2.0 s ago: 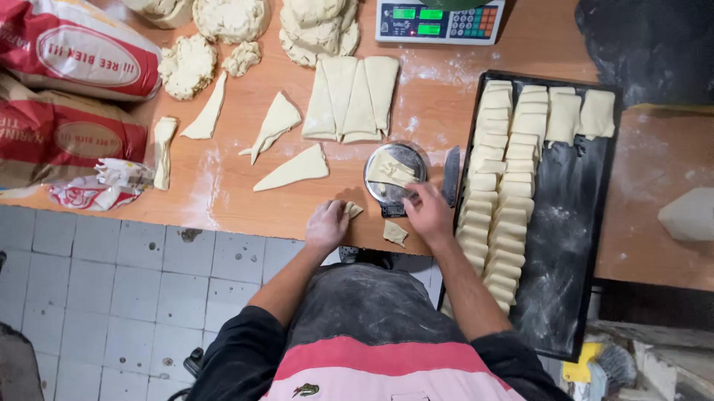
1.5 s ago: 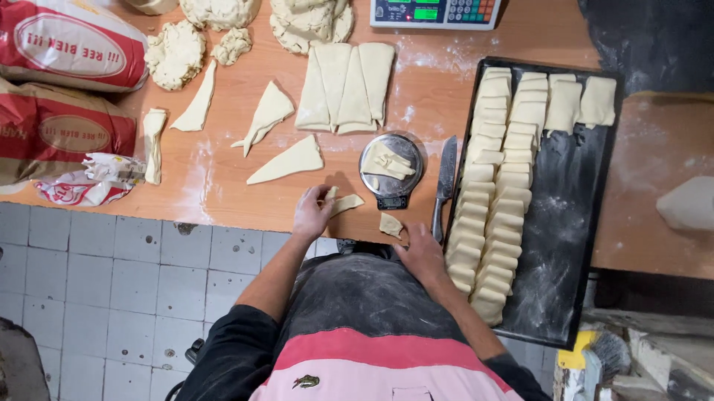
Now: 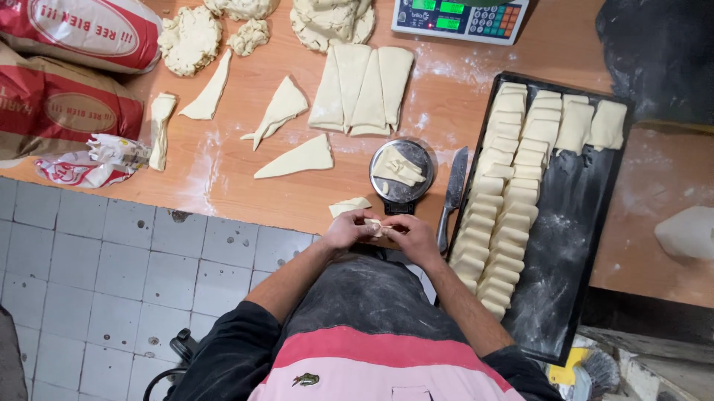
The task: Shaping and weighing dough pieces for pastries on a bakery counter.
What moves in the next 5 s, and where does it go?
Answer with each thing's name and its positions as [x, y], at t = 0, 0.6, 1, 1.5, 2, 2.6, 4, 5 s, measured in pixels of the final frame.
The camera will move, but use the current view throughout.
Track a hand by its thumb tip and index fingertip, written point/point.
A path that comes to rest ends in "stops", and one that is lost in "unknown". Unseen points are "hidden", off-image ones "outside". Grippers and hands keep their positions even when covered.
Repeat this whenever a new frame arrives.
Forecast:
dough triangle: [396, 167] [396, 167] [396, 167] [396, 167] [400, 173] [418, 180] [381, 163] [392, 186]
small square dough scrap: [375, 227] [370, 248] [375, 237] [379, 234] hidden hidden hidden hidden
left hand: [375, 227]/[378, 220] [368, 248]/[378, 245] [378, 242]/[378, 237] [379, 241]/[378, 232] [384, 199]/[383, 195] [390, 179]/[401, 170] [362, 191]/[375, 172] [374, 175]/[377, 168]
right hand: [384, 231]/[383, 223] [412, 191]/[412, 173] [392, 242]/[392, 230] [409, 245]/[407, 236] [426, 190]/[429, 179] [395, 193]/[401, 179] [383, 200]/[384, 179] [421, 214]/[430, 214]

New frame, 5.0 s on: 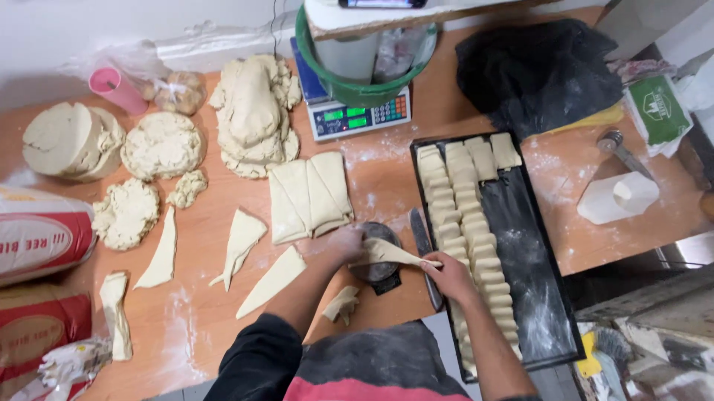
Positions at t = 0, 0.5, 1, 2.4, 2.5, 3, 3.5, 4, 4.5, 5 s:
dough triangle: [387, 252] [461, 192] [519, 145] [479, 166] stops
dough triangle: [274, 280] [274, 280] hidden [281, 270] [276, 282] [293, 286] [351, 285] [371, 250] [361, 244] [357, 246]
steel knife: [425, 252] [425, 252] [425, 252] [425, 252] [425, 252] [425, 252] [425, 252] [425, 252] [425, 252] [416, 239]
left hand: [362, 248]/[361, 242] [456, 187]/[452, 199] [499, 144]/[500, 133] [278, 298]/[274, 288] [274, 307]/[271, 294] [290, 300]/[292, 290] [319, 245]/[315, 253] [344, 238]/[333, 234] [350, 257]/[331, 232] [349, 312]/[338, 282]
right hand: [420, 265]/[425, 261] [459, 205]/[456, 199] [518, 171]/[515, 168] [297, 264]/[305, 242] [290, 279]/[298, 259] [292, 297]/[292, 280] [362, 292]/[369, 294] [415, 249]/[418, 251] [384, 242]/[393, 240] [415, 282]/[424, 268]

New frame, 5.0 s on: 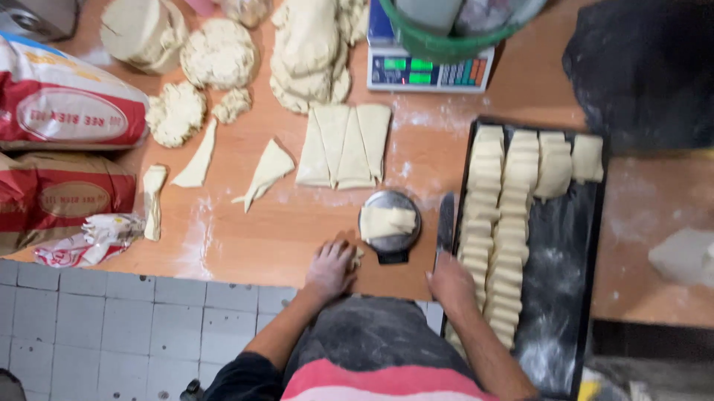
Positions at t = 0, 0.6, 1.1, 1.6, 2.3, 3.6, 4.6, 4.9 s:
steel knife: [445, 232] [446, 232] [402, 245] [371, 229] [373, 234] [434, 268] stops
left hand: [355, 277]/[353, 247] [324, 260]/[322, 235] [337, 246]/[336, 227] [356, 236]/[358, 214] [344, 235]/[345, 219] [342, 252]/[345, 242] [368, 228]/[366, 216] [387, 219]/[390, 205]
right hand: [427, 273]/[441, 263] [433, 266]/[440, 263] [390, 273]/[401, 272] [359, 264]/[373, 258] [368, 264]/[378, 254] [430, 260]/[441, 247] [422, 231]/[431, 222] [415, 231]/[417, 222]

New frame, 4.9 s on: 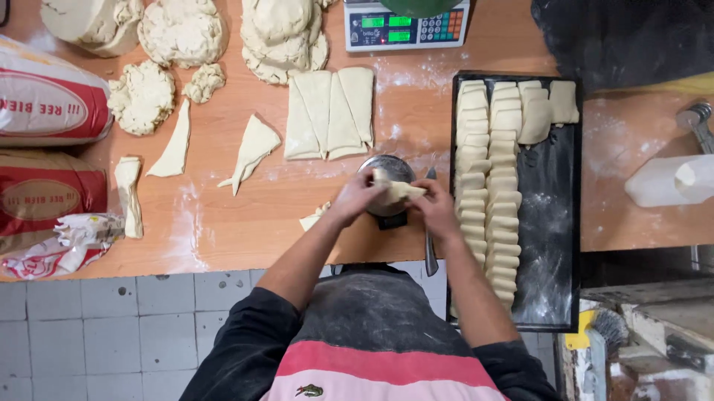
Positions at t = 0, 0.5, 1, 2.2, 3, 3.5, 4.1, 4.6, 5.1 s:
dough triangle: [395, 192] [507, 177] [556, 131] [535, 128] stops
dough triangle: hidden hidden hidden [322, 128] [287, 195] [305, 226] [368, 215] [371, 197] [374, 192]
left hand: [384, 187]/[385, 174] [485, 164]/[490, 168] [554, 131]/[561, 113] [282, 239]/[281, 232] [297, 211]/[293, 182] [299, 198]/[310, 208] [335, 182]/[327, 188] [339, 202]/[332, 196] [319, 241]/[310, 224]
right hand: [413, 196]/[414, 187] [521, 187]/[541, 161] [543, 167]/[558, 162] [323, 155]/[320, 134] [295, 191]/[294, 182] [310, 224]/[310, 224] [425, 234]/[429, 246] [402, 210]/[401, 215] [389, 230]/[394, 224]

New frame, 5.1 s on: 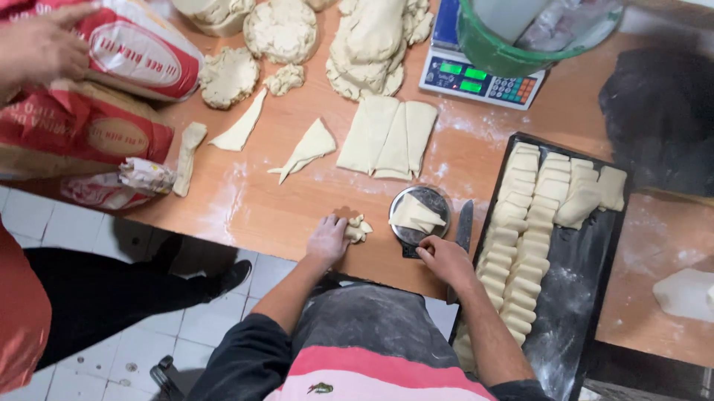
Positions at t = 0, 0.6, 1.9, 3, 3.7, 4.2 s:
bunch of dough trimmings: [357, 228] [357, 228] [357, 228] [357, 228] [352, 205] [349, 221]
left hand: [348, 241]/[345, 223] [339, 186]/[334, 183] [283, 9]/[279, 2] [189, 213]/[196, 207] [342, 199]/[344, 198] [333, 206]/[330, 207]
right hand: [419, 250]/[423, 247] [407, 263]/[408, 259] [373, 242]/[375, 246] [438, 259]/[439, 259] [439, 271]/[438, 270] [371, 244]/[371, 228]

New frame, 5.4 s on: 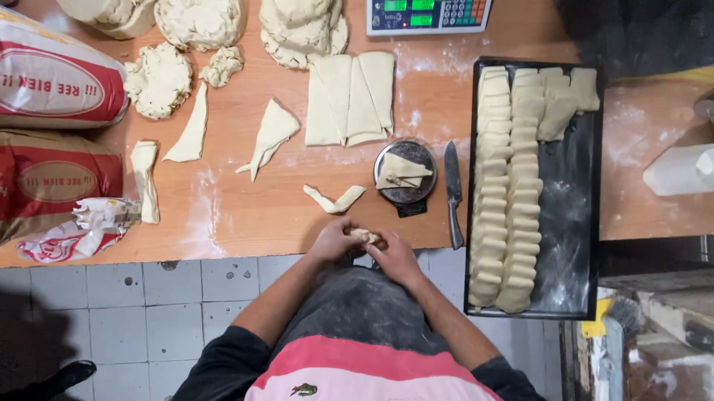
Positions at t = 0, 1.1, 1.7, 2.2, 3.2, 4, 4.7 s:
dough triangle: [400, 172] [400, 172] [401, 184] [406, 181] [537, 157] [602, 112] [533, 124]
bunch of dough trimmings: [335, 203] [335, 203] [335, 203] [335, 203] [335, 203] [334, 214] [333, 225]
left hand: [365, 236]/[364, 229] [387, 254]/[387, 248] [389, 194]/[390, 188] [389, 209]/[394, 184] [507, 126]/[501, 150] [499, 134]/[502, 123] [301, 199]/[294, 187]
right hand: [368, 249]/[371, 233] [406, 263]/[403, 250] [415, 192]/[419, 183] [441, 205]/[440, 204] [509, 163]/[515, 160] [566, 140]/[582, 133] [343, 204]/[345, 195]

